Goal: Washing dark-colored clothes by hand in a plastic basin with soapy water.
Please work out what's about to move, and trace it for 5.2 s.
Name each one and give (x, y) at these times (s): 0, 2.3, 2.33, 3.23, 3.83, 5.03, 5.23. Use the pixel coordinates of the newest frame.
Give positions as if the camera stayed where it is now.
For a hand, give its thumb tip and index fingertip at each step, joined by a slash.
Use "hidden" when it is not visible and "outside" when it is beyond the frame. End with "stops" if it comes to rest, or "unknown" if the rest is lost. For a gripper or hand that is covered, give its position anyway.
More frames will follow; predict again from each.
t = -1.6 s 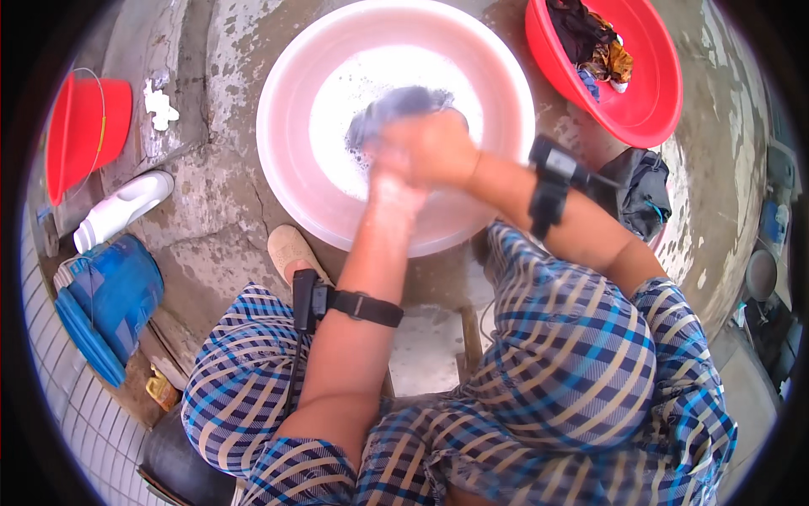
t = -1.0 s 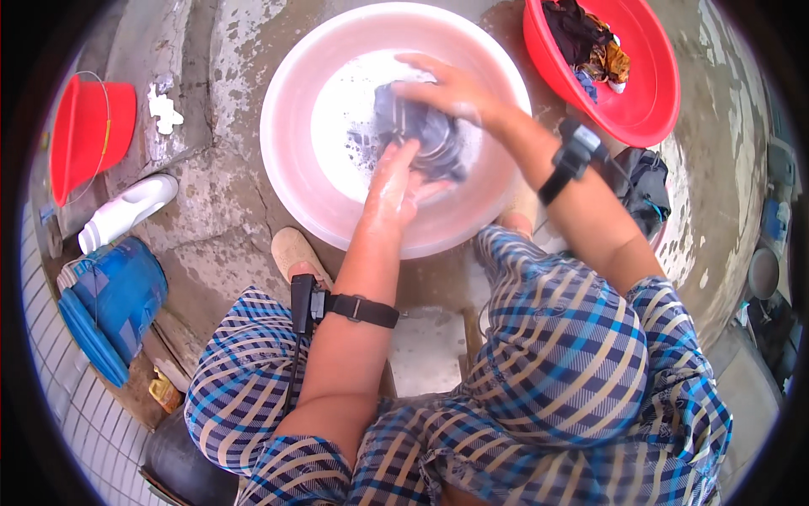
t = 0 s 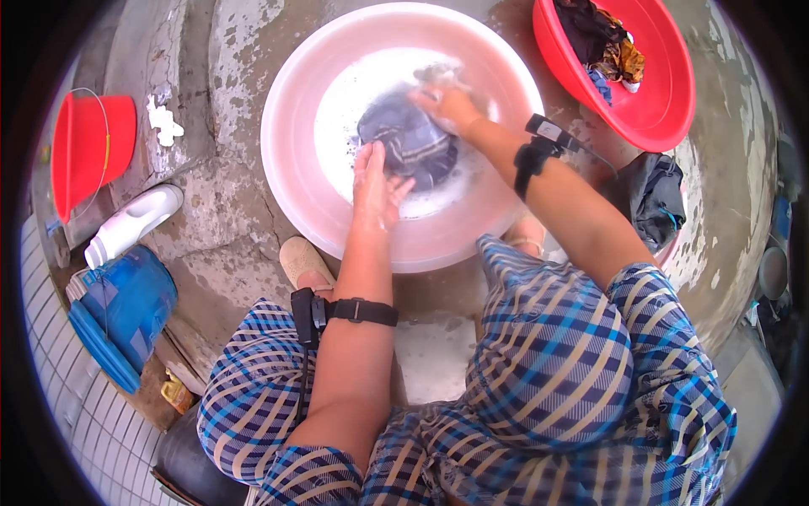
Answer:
dark striped garment: (407, 137) (376, 131) (382, 142) (408, 141) (407, 149) (398, 149) (382, 130)
left hand: (372, 144)/(368, 147) (359, 148)/(372, 137) (359, 152)/(371, 138) (392, 140)/(403, 136) (375, 138)/(398, 129) (381, 135)/(395, 127) (354, 153)/(358, 156)
right hand: (403, 105)/(410, 104) (361, 154)/(355, 138) (362, 160)/(354, 144) (397, 126)/(397, 110) (382, 137)/(380, 125) (389, 128)/(393, 116) (404, 98)/(409, 86)

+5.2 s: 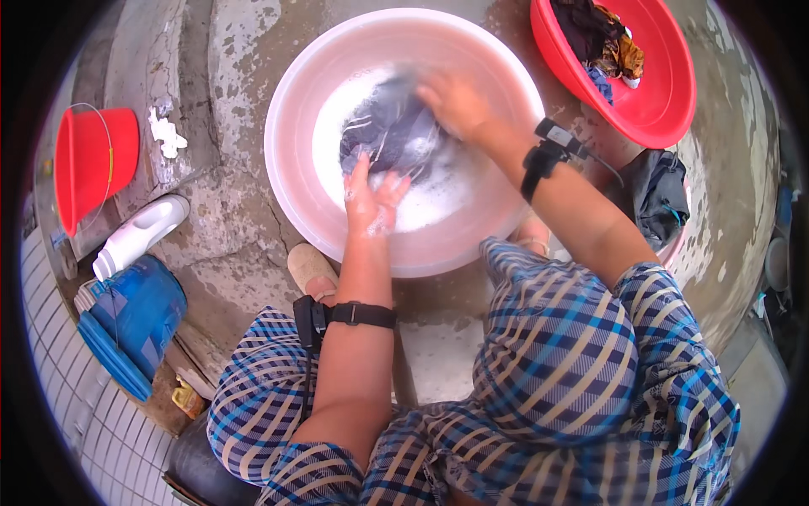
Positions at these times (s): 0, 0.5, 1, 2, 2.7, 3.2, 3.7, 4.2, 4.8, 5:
dark striped garment: (392, 129) (407, 128) (401, 137) (404, 163) (408, 146) (401, 125) (402, 151) (384, 166) (413, 177) (405, 173)
left hand: (364, 152)/(369, 155) (390, 141)/(385, 136) (378, 141)/(388, 133) (368, 150)/(378, 160) (375, 150)/(373, 166) (360, 150)/(346, 148) (379, 144)/(390, 139) (347, 154)/(375, 146) (361, 158)/(378, 159) (369, 149)/(389, 141)
right hand: (413, 97)/(418, 85) (426, 77)/(436, 68) (401, 109)/(412, 103) (389, 148)/(395, 139) (410, 130)/(413, 118) (448, 82)/(456, 72) (390, 121)/(394, 124) (361, 213)/(362, 197) (376, 160)/(378, 149) (367, 150)/(375, 143)

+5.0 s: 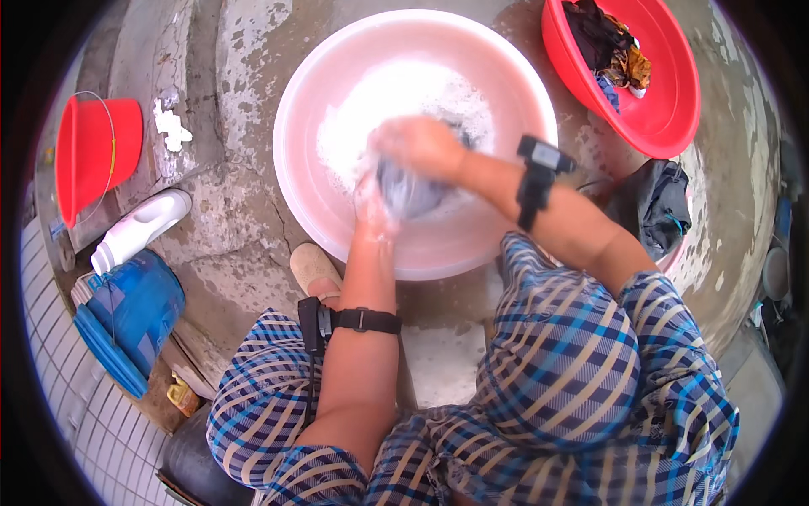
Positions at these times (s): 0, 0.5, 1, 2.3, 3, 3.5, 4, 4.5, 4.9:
dark striped garment: (411, 177) (397, 179) (417, 147) (420, 137) (413, 147) (412, 141) (406, 171) (383, 192) (415, 144)
left hand: (375, 151)/(396, 143) (356, 159)/(376, 155) (374, 162)/(375, 165) (379, 156)/(372, 161) (382, 161)/(372, 165) (386, 154)/(389, 146) (376, 143)/(392, 132) (355, 157)/(371, 159) (383, 156)/(380, 151)
right hand: (374, 152)/(382, 145) (378, 187)/(371, 174) (402, 119)/(409, 101) (431, 97)/(444, 76) (415, 118)/(416, 100) (402, 79)/(408, 68) (378, 143)/(383, 129) (371, 183)/(371, 169) (412, 86)/(421, 81)

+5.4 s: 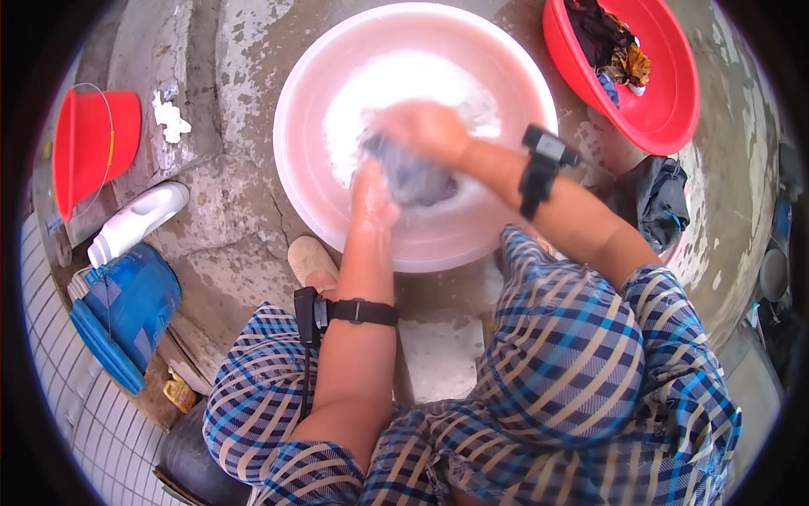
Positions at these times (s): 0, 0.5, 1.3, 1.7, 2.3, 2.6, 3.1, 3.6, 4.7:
dark striped garment: (410, 170) (381, 187) (381, 176) (401, 117) (387, 288) (365, 326) (373, 326) (407, 299) (232, 277)
left hand: (382, 138)/(395, 130) (350, 152)/(369, 151) (358, 158)/(372, 146) (364, 111)/(356, 106) (247, 299)/outside (252, 407)/(228, 124) (240, 275)/(232, 211) (180, 205)/(186, 171) unknown
right hand: (385, 127)/(392, 127) (368, 204)/(359, 188) (364, 186)/(363, 169) (437, 87)/(439, 92) (316, 295)/(333, 112) (312, 339)/(388, 226) unknown

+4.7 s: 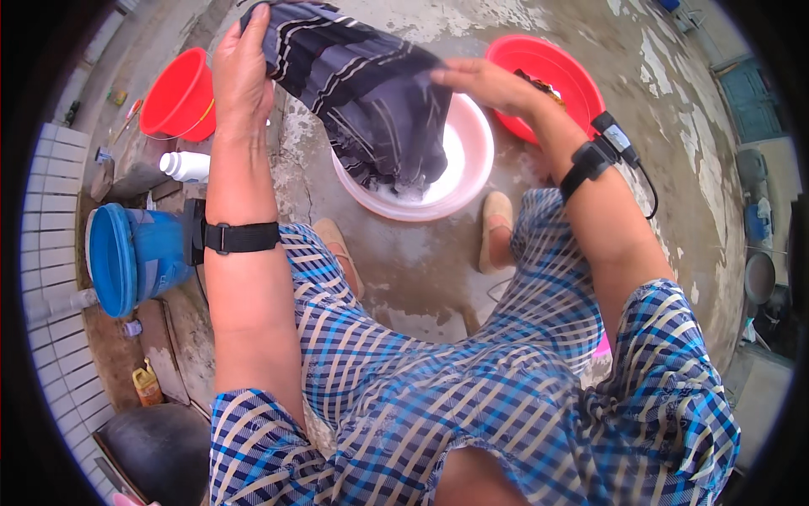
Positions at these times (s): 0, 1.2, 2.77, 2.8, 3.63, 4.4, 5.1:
dark striped garment: (373, 99) (375, 82) (388, 89) (390, 89) (442, 91) (452, 85) (422, 84)
left hand: (260, 10)/(272, 6) (222, 20)/(238, 14) (304, 11)/(312, 8) (302, 11)/(310, 8) (454, 110)/(438, 96) (379, 54)/(379, 29) (311, 9)/outside
right hand: (435, 76)/(427, 77) (465, 42)/(460, 45) (455, 35)/(450, 31) (454, 31)/(451, 28) outside outside outside

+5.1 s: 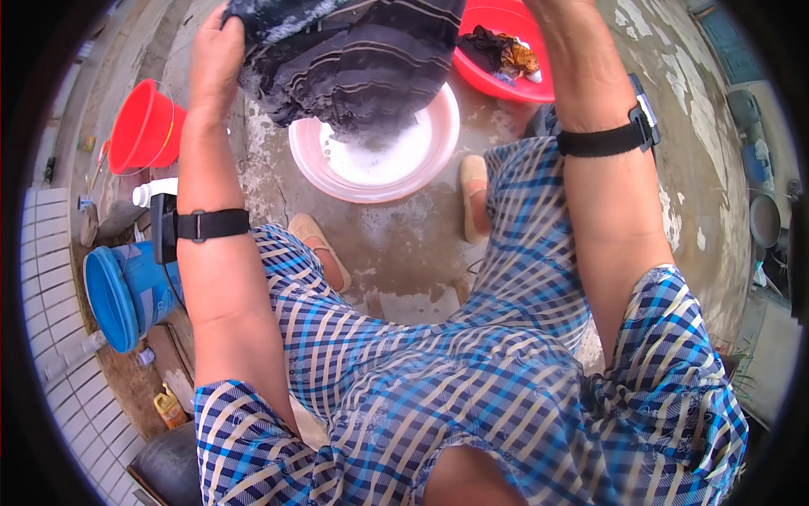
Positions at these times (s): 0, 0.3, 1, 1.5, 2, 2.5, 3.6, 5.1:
dark striped garment: (354, 66) (357, 83) (354, 83) (378, 59) (398, 55) (407, 45) (373, 109) (380, 135)
left hand: (232, 21)/(240, 6) (262, 55)/(268, 43) (296, 27)/(312, 14) (370, 111)/(367, 103) (309, 60)/(323, 62) (392, 122)/(390, 99) (349, 99)/(375, 88) (360, 129)/(375, 127)
right hand: outside outside (335, 19)/(345, 25) outside outside unknown

